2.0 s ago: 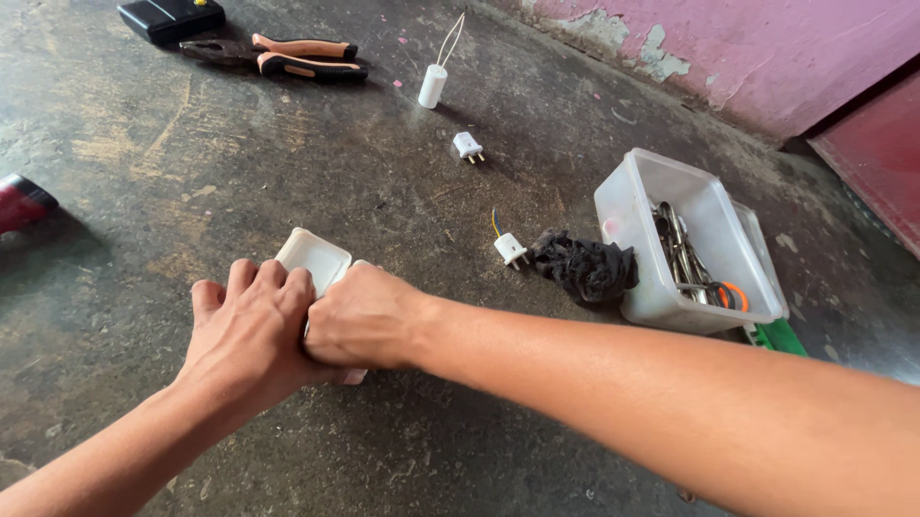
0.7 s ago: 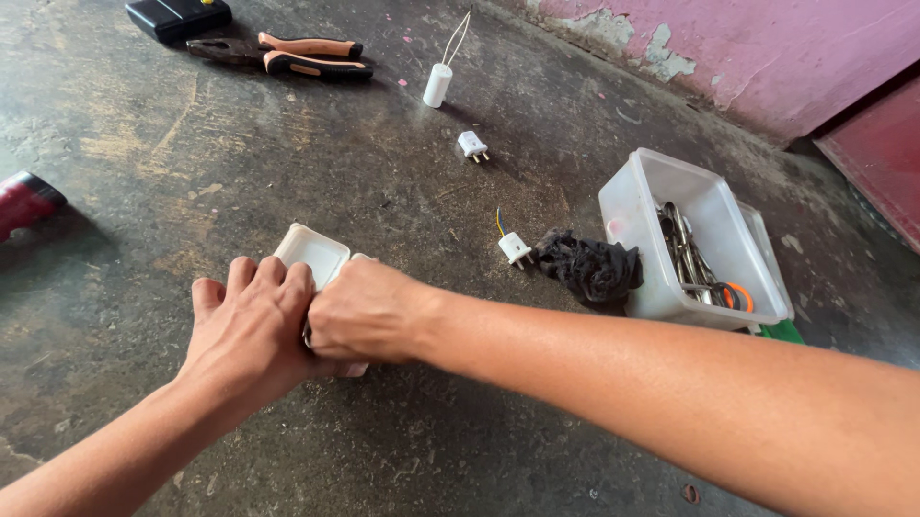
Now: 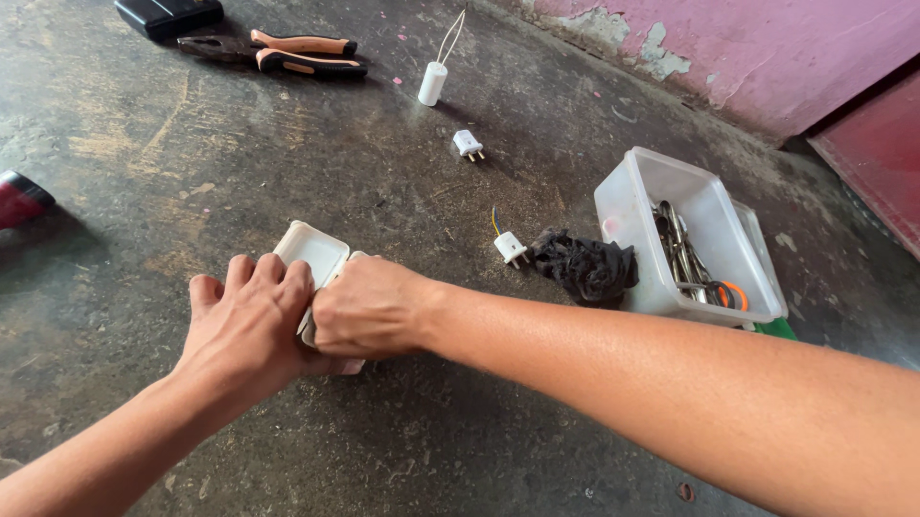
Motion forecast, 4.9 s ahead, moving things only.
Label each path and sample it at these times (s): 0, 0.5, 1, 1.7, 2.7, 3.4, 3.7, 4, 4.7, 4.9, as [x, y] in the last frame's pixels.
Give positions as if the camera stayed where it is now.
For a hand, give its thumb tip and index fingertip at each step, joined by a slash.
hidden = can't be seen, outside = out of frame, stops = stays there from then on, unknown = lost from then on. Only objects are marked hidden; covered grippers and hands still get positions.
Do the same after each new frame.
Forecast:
small off-white hinged plastic box: [313, 290] [316, 293] [315, 292] [322, 290] [319, 289] [319, 292] [317, 291] [320, 290] [343, 272] [328, 266]
left hand: [357, 381]/[298, 290] [360, 379]/[300, 288] [359, 378]/[299, 287] [362, 379]/[302, 291] [362, 374]/[300, 292] [363, 379]/[306, 295] [363, 376]/[305, 294] [365, 375]/[304, 291] [306, 286]/[318, 295] [332, 304]/[340, 321]
right hand: [340, 335]/[368, 326] [345, 336]/[364, 321] [347, 333]/[371, 321] [349, 335]/[374, 321] [341, 316]/[363, 306] [336, 335]/[365, 325] [338, 329]/[366, 317] [348, 333]/[365, 314] [353, 355]/[370, 328] [385, 348]/[392, 334]

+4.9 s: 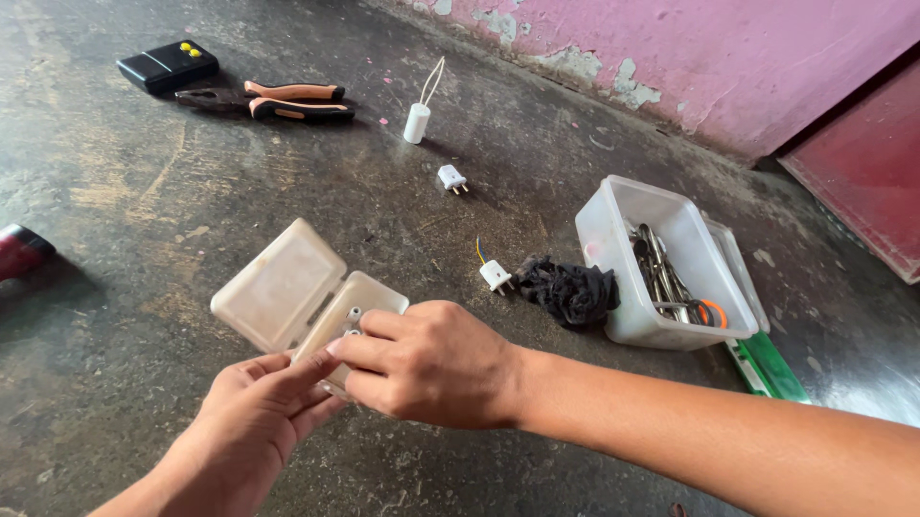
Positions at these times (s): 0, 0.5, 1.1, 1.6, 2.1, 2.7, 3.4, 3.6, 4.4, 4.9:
small off-white hinged plastic box: [313, 307] [313, 282] [317, 270] [266, 235] [309, 242] [363, 298] [370, 287] [362, 285] [393, 272] [424, 276]
left hand: [318, 343]/[328, 359] [322, 334]/[335, 335] [321, 324]/[333, 323] [242, 314]/[271, 300] [268, 320]/[267, 268] [360, 334]/[314, 262] [359, 318]/[330, 256] [355, 311]/[329, 258] [379, 297]/[337, 283] [427, 313]/[385, 210]
right hand: [367, 384]/[373, 370] [378, 332]/[386, 317] [359, 323]/[372, 308] [287, 294]/[306, 281] [315, 272]/[304, 258] [370, 276]/[346, 268] [370, 266]/[344, 255] [366, 245]/[337, 245] [401, 247]/[359, 246] [418, 261]/[418, 273]

